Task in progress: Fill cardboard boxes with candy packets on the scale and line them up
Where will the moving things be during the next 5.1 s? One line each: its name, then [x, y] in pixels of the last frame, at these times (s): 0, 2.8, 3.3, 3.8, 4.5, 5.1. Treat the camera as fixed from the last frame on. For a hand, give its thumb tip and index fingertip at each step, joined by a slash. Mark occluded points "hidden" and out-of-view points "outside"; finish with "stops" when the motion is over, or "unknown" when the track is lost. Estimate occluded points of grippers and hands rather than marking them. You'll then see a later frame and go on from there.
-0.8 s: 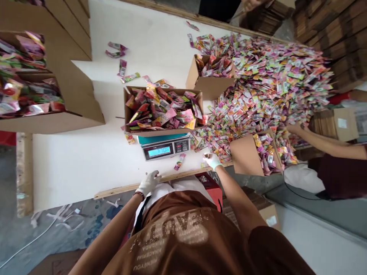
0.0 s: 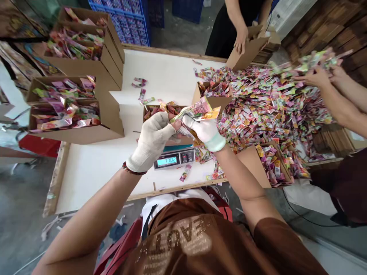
handful of candy packets: hidden hidden hidden [224, 132] [168, 111] [168, 118]
right hand: [181, 115]/[181, 116] [217, 133]/[225, 128] unknown

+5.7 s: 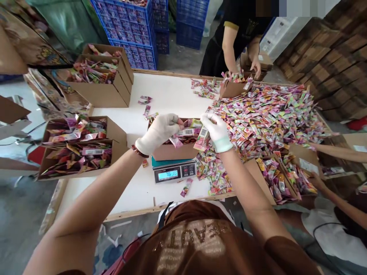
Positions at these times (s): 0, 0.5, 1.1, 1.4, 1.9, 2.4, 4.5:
cardboard box of candy packets: [271, 182] [271, 182] [271, 182] [271, 182] [271, 182] [271, 182] [168, 141]
few candy packets with barcode: [202, 134] [204, 136] [221, 149] [230, 166] [227, 168] [204, 130] hidden
left hand: [182, 128]/[182, 127] [194, 125]/[193, 128] [185, 123]/[186, 124] [150, 130]/[149, 131] [169, 132]/[164, 140] unknown
right hand: [200, 116]/[200, 118] [204, 116]/[203, 118] [213, 133]/[213, 131] [225, 153]/[226, 153] [224, 156]/[224, 155] [210, 114]/[208, 113] [184, 146]/[185, 142]

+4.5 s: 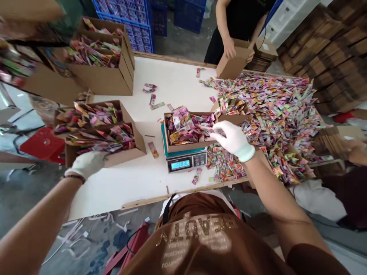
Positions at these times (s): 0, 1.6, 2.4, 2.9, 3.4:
small bunch of candy packets: hidden [247, 136] [221, 121] hidden hidden
right hand: [209, 135]/[210, 131] [249, 139]/[255, 141] [228, 127]/[224, 123] unknown

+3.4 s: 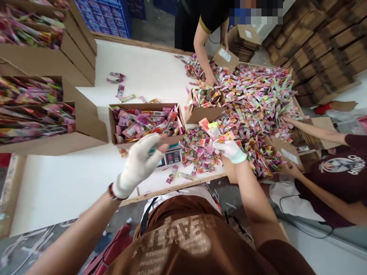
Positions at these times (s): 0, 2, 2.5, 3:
cardboard box of candy packets: [146, 124] hidden [0, 165] [25, 160]
cardboard box of candy packets: [249, 162] [172, 124] [145, 128] [144, 124]
right hand: [203, 140]/[206, 143] [179, 139]/[183, 140] [158, 144]/[154, 130] [169, 115]/[167, 98]

